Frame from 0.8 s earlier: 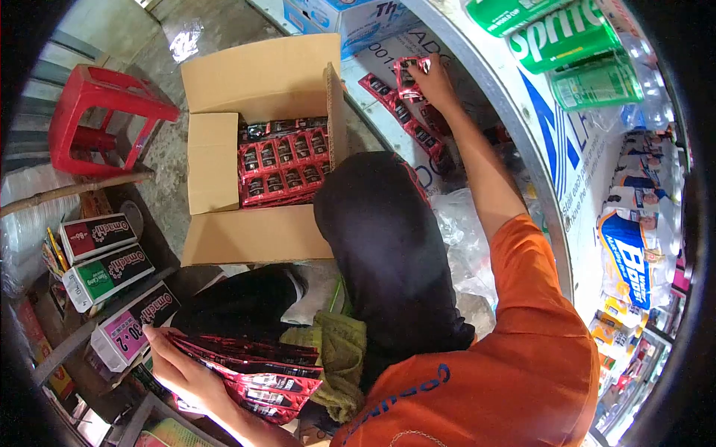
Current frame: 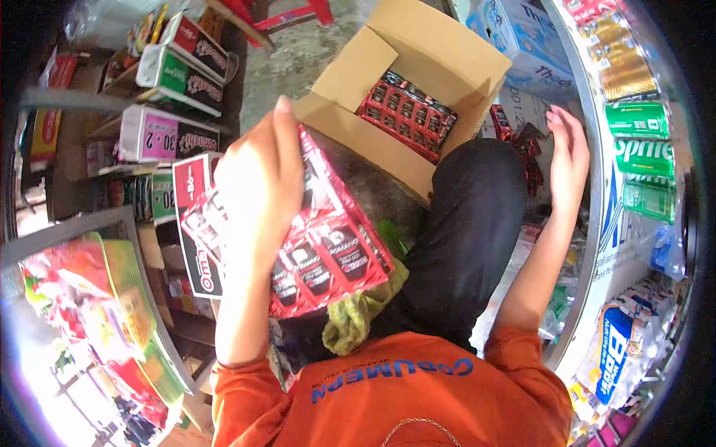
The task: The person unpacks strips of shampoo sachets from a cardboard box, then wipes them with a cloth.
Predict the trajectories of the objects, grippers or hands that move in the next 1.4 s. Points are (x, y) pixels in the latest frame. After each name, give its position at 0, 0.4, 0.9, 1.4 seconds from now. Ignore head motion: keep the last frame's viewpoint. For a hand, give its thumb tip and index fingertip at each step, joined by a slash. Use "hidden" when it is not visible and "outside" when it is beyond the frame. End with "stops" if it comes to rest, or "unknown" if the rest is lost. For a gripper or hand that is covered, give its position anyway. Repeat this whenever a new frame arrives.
stack of red shampoo sachet sheets: (308, 229) (278, 256) (262, 256) (265, 231)
left hand: (283, 106)/(283, 139) (193, 152)/(186, 128) (191, 247)/(199, 224) (233, 219)/(217, 187)
right hand: (551, 118)/(549, 110) (297, 214)/(322, 186) (293, 199)/(308, 178) (278, 186)/(281, 166)

